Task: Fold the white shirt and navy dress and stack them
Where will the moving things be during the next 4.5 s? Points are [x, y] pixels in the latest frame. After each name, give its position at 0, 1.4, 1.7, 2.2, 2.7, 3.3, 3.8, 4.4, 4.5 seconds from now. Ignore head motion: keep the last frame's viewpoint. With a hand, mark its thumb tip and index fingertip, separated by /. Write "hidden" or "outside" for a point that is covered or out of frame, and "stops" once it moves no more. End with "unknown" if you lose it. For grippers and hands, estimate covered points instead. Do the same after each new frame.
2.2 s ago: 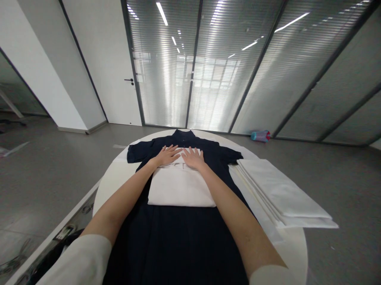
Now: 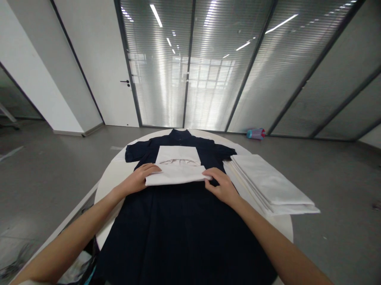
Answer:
white shirt: [178, 169] [177, 153] [177, 154] [177, 153] [176, 155] [178, 154] [180, 139] [184, 157] [182, 158]
left hand: [153, 179]/[161, 172] [160, 155]/[156, 161] [162, 152]/[159, 156] [164, 149]/[163, 143] [174, 148]/[173, 145] [169, 145]/[166, 147] [170, 138]/[167, 135] [168, 168]/[168, 162] [168, 167]/[166, 159]
right hand: [206, 180]/[202, 176] [200, 155]/[198, 160] [198, 154]/[197, 157] [192, 149]/[195, 143] [180, 146]/[182, 145] [186, 146]/[187, 146] [194, 138]/[194, 134] [202, 169]/[201, 162] [201, 168]/[202, 162]

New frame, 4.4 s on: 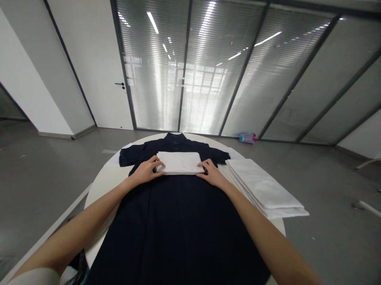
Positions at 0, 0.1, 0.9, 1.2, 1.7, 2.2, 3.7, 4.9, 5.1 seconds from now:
white shirt: [180, 162] [179, 163] [178, 164] [180, 164] [179, 164] [176, 160] [266, 178] stops
left hand: [164, 173]/[164, 166] [164, 172]/[162, 164] [176, 163]/[173, 154] [166, 161]/[161, 155] [164, 165]/[157, 154] [159, 157]/[156, 147] [208, 158]/[209, 158] [120, 150]/[114, 154] [120, 154]/[117, 154]
right hand: [198, 174]/[197, 167] [197, 173]/[198, 167] [178, 162]/[184, 154] [190, 157]/[194, 152] [192, 156]/[195, 159] [193, 156]/[193, 154] [283, 184]/[292, 177] [196, 161]/[198, 156] [195, 161]/[198, 156]

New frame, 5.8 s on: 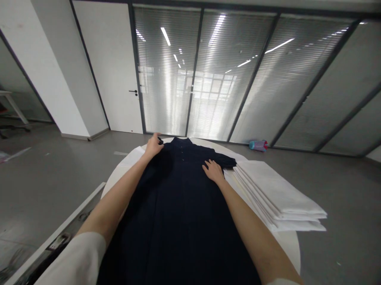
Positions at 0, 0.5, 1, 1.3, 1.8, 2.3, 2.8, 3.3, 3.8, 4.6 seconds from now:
left hand: [162, 147]/[161, 136] [160, 151]/[162, 148] [157, 154]/[158, 151] [164, 156]/[162, 150] [176, 158]/[175, 155] [175, 159]/[175, 155] [174, 160]/[175, 155] [176, 158]/[177, 155] [199, 154]/[197, 152] [203, 163]/[201, 158]
right hand: [203, 166]/[205, 161] [191, 164]/[190, 161] [156, 177]/[156, 169] [158, 176]/[159, 169] [217, 162]/[217, 158] [226, 155]/[228, 153] [212, 158]/[213, 155] [205, 162]/[204, 161] [203, 161]/[204, 165] [202, 166]/[208, 160]

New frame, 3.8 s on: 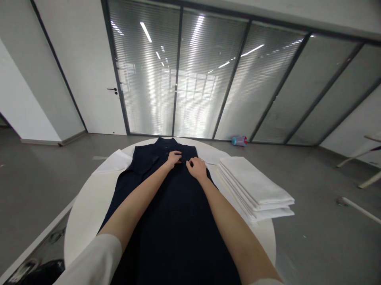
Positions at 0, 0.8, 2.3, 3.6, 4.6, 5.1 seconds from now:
left hand: [184, 153]/[182, 152] [188, 162]/[186, 157] [159, 148]/[165, 146] [161, 148]/[162, 143] [137, 199]/[146, 194] unknown
right hand: [188, 161]/[190, 164] [188, 165]/[193, 159] [179, 155]/[179, 149] [168, 147]/[172, 144] [188, 188]/[181, 183] [230, 248]/[233, 248]

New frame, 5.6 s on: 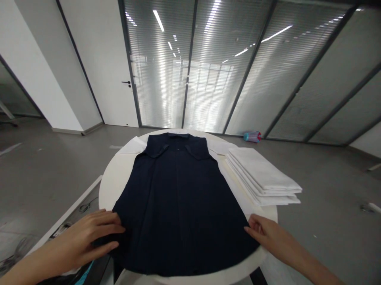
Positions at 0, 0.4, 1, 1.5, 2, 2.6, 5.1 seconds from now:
navy dress: [178, 187] [174, 184] [172, 179] [170, 180] [166, 181] stops
right hand: [245, 227]/[254, 233] [222, 220]/[223, 219] unknown

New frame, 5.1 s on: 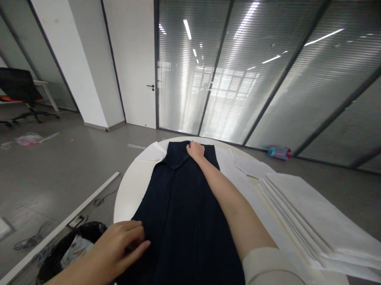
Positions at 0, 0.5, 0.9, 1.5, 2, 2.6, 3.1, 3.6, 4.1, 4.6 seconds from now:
navy dress: [183, 203] [180, 205] [198, 205] [201, 203] [201, 203] [199, 202] [196, 205] [197, 197] [205, 206] [208, 211]
right hand: [188, 145]/[190, 146] [168, 151]/[168, 150] [189, 146]/[191, 150] [195, 154]/[197, 155] [195, 153]/[198, 152] [197, 150]/[198, 152] [198, 150]/[197, 149] [190, 151]/[191, 149] [198, 159]/[194, 158] outside

